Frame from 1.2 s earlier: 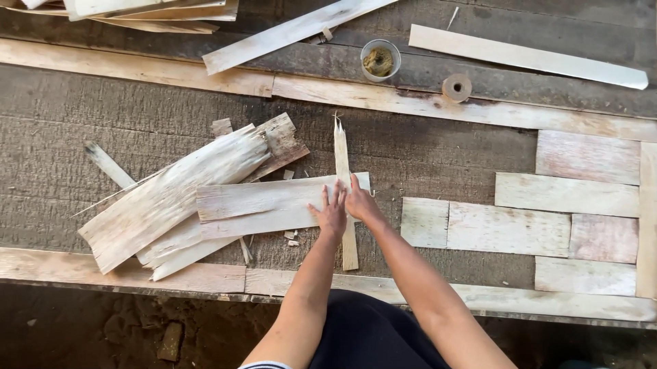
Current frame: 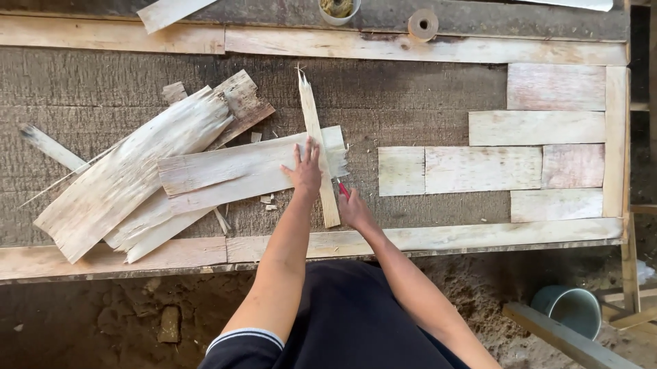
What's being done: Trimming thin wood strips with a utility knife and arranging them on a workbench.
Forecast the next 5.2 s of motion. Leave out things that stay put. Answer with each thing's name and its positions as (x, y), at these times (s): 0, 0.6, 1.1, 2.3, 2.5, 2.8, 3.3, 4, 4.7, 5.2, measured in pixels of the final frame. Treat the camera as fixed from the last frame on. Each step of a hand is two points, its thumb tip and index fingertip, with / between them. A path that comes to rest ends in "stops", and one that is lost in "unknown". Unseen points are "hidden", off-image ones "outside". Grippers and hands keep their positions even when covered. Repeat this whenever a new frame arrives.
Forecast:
red utility knife: (342, 189) (333, 145) (326, 136) (334, 177) (337, 185) (338, 191) (336, 157) (326, 135) (332, 165) (336, 180)
right hand: (335, 196)/(344, 195) (334, 153)/(336, 169) (322, 148)/(327, 161) (331, 191)/(333, 202) (336, 199)/(337, 209) (337, 200)/(337, 215) (339, 165)/(337, 179) (322, 143)/(325, 159) (327, 173)/(331, 187) (331, 187)/(334, 201)

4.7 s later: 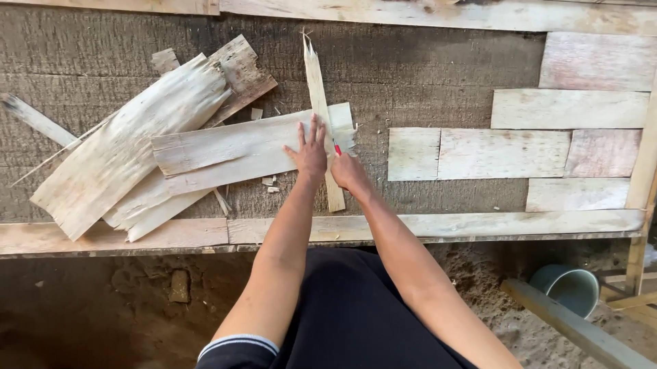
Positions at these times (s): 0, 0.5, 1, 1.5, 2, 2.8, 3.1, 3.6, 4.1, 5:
red utility knife: (337, 149) (341, 165) (343, 178) (343, 126) (333, 116) (337, 147) (341, 165) (348, 183) (355, 177) (334, 140)
narrow pointed wood strip: (323, 126) (324, 125) (323, 126) (325, 126) (324, 123) (324, 125) (323, 124) (323, 125) (332, 116) (227, 102)
wide pale veneer sheet with split end: (254, 150) (254, 150) (254, 150) (254, 150) (254, 150) (254, 150) (254, 150) (254, 150) (252, 151) (211, 185)
left hand: (327, 155)/(324, 125) (328, 154)/(323, 124) (327, 154)/(323, 123) (328, 154)/(324, 123) (323, 152)/(325, 124) (327, 155)/(324, 125) (326, 155)/(324, 124) (327, 157)/(324, 121) (304, 129)/(295, 114) (258, 144)/(243, 156)
right hand: (331, 159)/(335, 172) (335, 173)/(337, 186) (338, 183)/(343, 193) (341, 135)/(341, 153) (325, 127)/(331, 139) (331, 158)/(334, 168) (336, 173)/(337, 186) (334, 196)/(351, 188) (334, 197)/(352, 187) (326, 143)/(324, 158)

